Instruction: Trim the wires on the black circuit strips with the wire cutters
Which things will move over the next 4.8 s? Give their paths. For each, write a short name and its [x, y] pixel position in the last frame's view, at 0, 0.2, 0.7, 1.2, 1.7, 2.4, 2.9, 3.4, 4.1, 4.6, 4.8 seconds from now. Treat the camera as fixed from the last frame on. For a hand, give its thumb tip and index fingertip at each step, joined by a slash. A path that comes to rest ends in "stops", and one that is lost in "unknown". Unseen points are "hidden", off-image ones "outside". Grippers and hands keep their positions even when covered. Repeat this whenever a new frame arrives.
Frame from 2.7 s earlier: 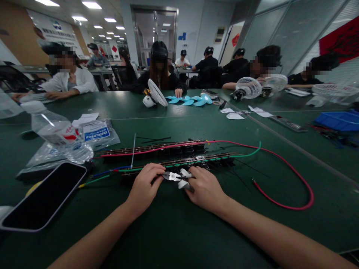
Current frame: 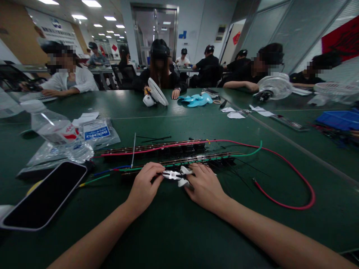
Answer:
right hand: [185, 183]/[188, 179] [184, 183]/[188, 180] [185, 184]/[189, 183] [187, 186]/[188, 180] [185, 184]/[187, 180] [186, 188]/[192, 188] [186, 188]/[188, 183] stops

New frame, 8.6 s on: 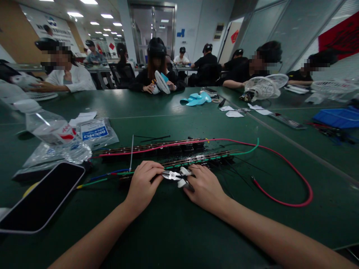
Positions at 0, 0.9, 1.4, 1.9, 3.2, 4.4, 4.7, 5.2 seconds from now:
white and gray wire cutters: [183, 178] [185, 177] [200, 193] [203, 201] [203, 180] [185, 200] [180, 196] [180, 196]
left hand: [162, 173]/[165, 173] [163, 172]/[166, 172] [176, 205]/[166, 220] [169, 216]/[158, 231] [173, 198]/[176, 202] [165, 168]/[169, 163] [165, 167]/[169, 164] [165, 168]/[169, 167]
right hand: [184, 184]/[187, 180] [188, 185]/[190, 188] [198, 196]/[208, 213] [205, 204]/[216, 221] [212, 186]/[210, 191] [200, 215]/[181, 204] [193, 210]/[176, 199] [191, 208]/[178, 200]

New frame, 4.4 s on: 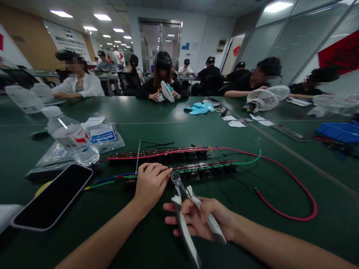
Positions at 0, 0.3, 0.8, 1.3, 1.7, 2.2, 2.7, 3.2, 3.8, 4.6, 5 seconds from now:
right hand: [203, 221]/[186, 209] [197, 216]/[181, 204] [195, 215]/[183, 205] [194, 213]/[184, 207] [194, 212]/[187, 209] [194, 207]/[191, 211] [192, 207]/[194, 213] [192, 208]/[194, 215] [190, 211]/[195, 218] [193, 212]/[180, 209] [193, 213]/[183, 209]

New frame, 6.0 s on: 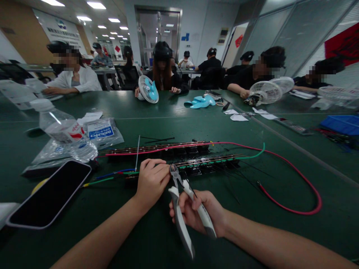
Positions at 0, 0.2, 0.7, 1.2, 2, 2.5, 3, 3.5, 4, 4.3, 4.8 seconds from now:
right hand: [195, 207]/[183, 203] [195, 207]/[187, 205] [192, 203]/[171, 197] [192, 201]/[168, 208] [192, 202]/[175, 209] [191, 203]/[177, 210] [191, 204]/[178, 212] [192, 204]/[167, 210] [193, 202]/[167, 204] [193, 202]/[168, 205] [192, 202]/[173, 206]

